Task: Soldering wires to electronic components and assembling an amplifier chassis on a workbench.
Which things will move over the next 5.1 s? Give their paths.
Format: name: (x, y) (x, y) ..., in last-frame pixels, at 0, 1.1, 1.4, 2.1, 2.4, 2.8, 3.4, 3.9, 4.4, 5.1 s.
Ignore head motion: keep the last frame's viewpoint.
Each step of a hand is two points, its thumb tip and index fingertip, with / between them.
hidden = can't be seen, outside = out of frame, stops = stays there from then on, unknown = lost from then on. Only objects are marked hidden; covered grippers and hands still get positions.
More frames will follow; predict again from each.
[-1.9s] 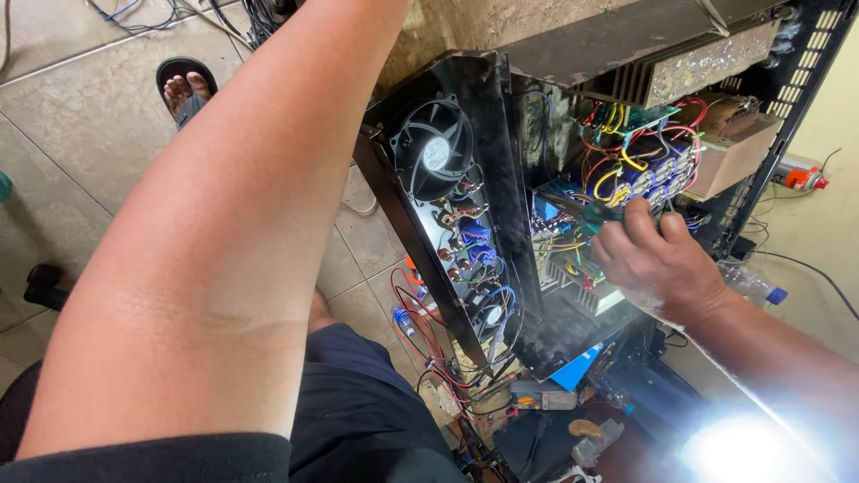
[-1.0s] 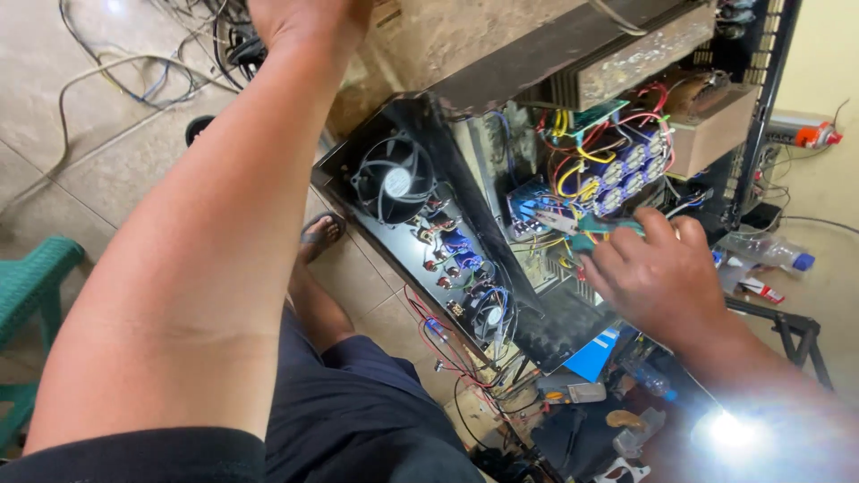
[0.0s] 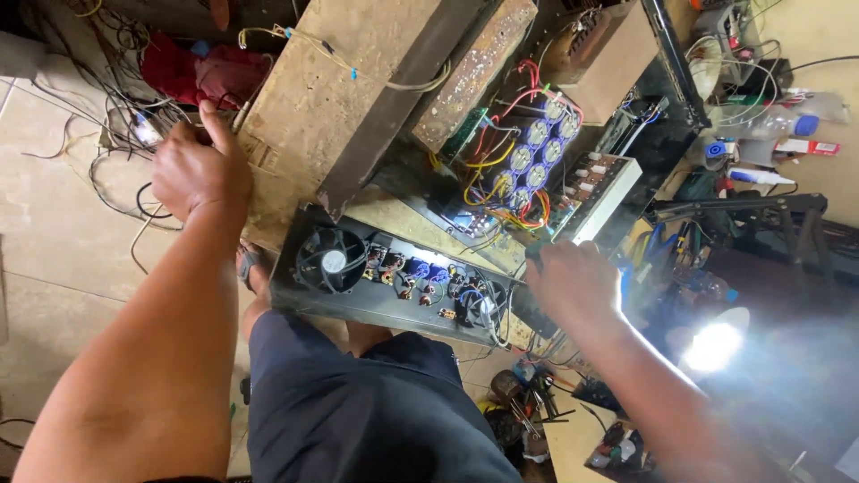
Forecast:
teal-handled pliers: (536, 248) (533, 226) (532, 227) (532, 219) (530, 227) (527, 228) (533, 225) (532, 223) stops
right hand: (528, 262)/(548, 271) (526, 222)/(542, 229) (523, 224)/(538, 234) (524, 218)/(538, 254) (522, 226)/(542, 248) (518, 227)/(538, 241) (523, 224)/(542, 233) (524, 221)/(540, 245) (523, 221)/(539, 235) (523, 219)/(535, 251)

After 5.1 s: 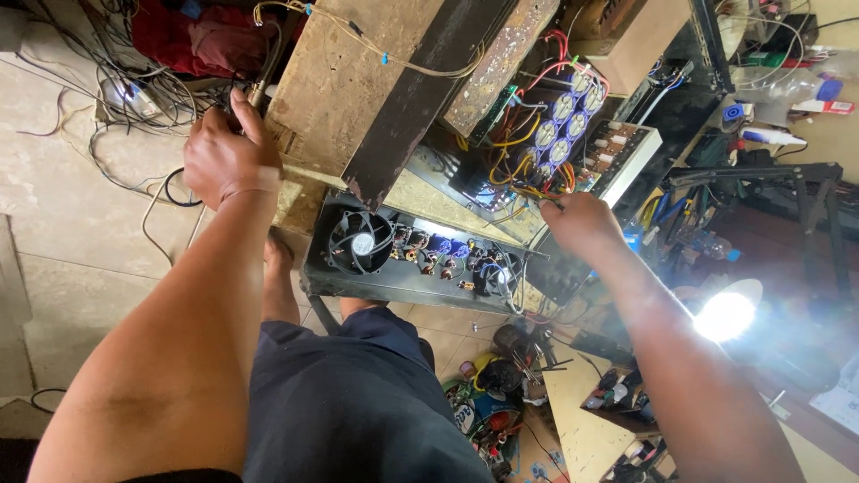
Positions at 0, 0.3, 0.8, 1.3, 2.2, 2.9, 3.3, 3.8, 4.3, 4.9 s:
teal-handled pliers: (552, 200) (554, 210) (550, 192) (540, 185) (514, 165) (515, 168) stops
right hand: (543, 201)/(554, 232) (541, 229)/(565, 247) (539, 194)/(567, 193) (524, 189)/(557, 180) (499, 169)/(536, 174) (503, 175)/(532, 162) (495, 171)/(535, 172) (511, 182)/(544, 177) (513, 184)/(544, 180) (504, 177)/(537, 167)

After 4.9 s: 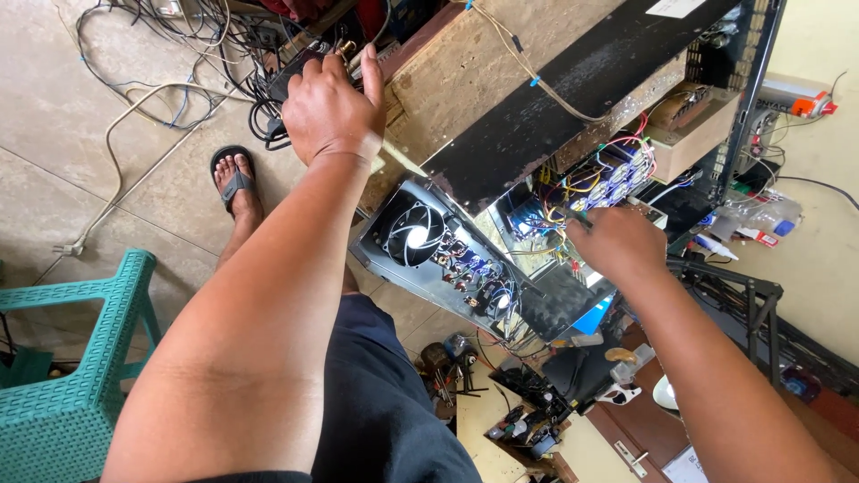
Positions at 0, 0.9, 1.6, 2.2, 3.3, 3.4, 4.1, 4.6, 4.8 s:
right hand: (570, 218)/(590, 218) (574, 211)/(596, 244) (568, 218)/(588, 215) (569, 212)/(589, 241) (569, 214)/(589, 213) stops

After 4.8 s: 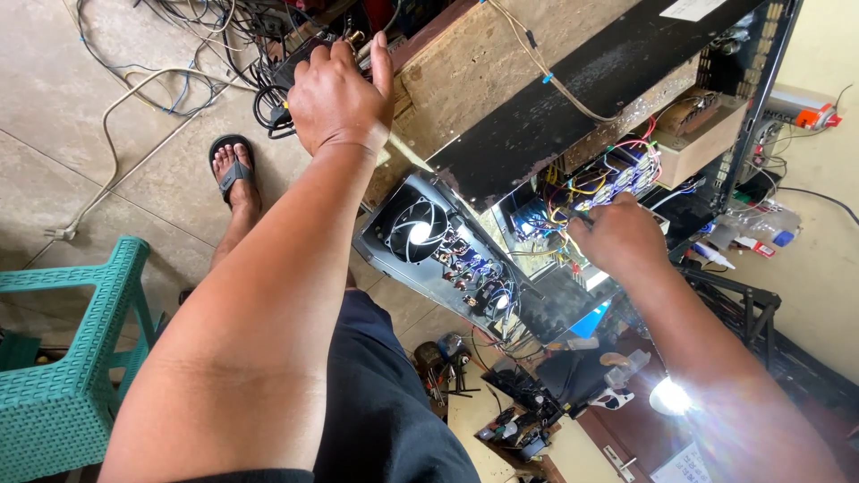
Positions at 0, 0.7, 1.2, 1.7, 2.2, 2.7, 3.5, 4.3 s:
teal-handled pliers: (581, 216) (581, 214) (584, 214) (570, 361) (448, 423) (531, 327) (535, 316) (535, 316)
left hand: (376, 37)/(352, 65) (378, 36)/(352, 63) (377, 35)/(351, 64) (373, 41)/(342, 70) (277, 96)/(229, 60) (244, 349)/(233, 350) (217, 336)/(187, 329) (337, 342)/(335, 317)
right hand: (569, 218)/(592, 217) (573, 217)/(592, 234) (575, 216)/(599, 244) (564, 374)/(565, 402) (456, 424)/(438, 428) (523, 335)/(522, 336) (408, 376)/(401, 373) (412, 356)/(426, 346)

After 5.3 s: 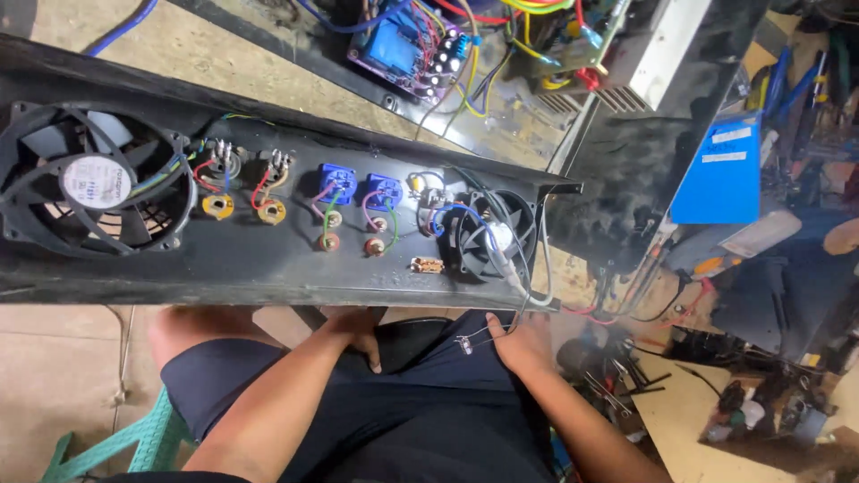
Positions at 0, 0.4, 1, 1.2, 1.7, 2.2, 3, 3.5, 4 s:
small metal connector on thin grey wires: (464, 345) (464, 345) (472, 325) (499, 331) (543, 353) (551, 375) (501, 341) stops
black wheeled office chair: (396, 342) (450, 347) stops
left hand: (395, 368)/(379, 320) (430, 313)/(424, 277) (462, 320)/(463, 302) (497, 332)/(492, 310) (544, 358)/(546, 348) (555, 384)/(571, 388) (532, 370)/(514, 370) (462, 337)/(471, 315) (396, 268)/(374, 242)
right hand: (485, 303)/(521, 299) (502, 317)/(543, 297) (543, 360)/(578, 349) (551, 372)/(583, 365) (556, 385)/(584, 379) (541, 354)/(579, 349) (550, 374)/(584, 362) (557, 369)/(578, 350) (551, 378)/(564, 351)

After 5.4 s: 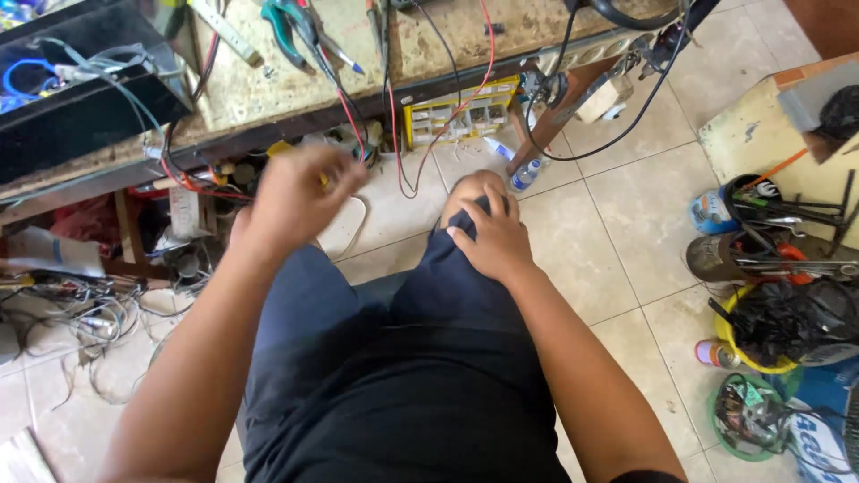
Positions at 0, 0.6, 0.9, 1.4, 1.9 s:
left hand: (364, 173)/(355, 171) (299, 27)/outside (294, 37)/outside (309, 28)/outside (443, 34)/outside
right hand: (451, 229)/(463, 205) (548, 257)/(572, 235) (568, 242)/(602, 222) (559, 226)/(584, 198) (531, 197)/(546, 170)

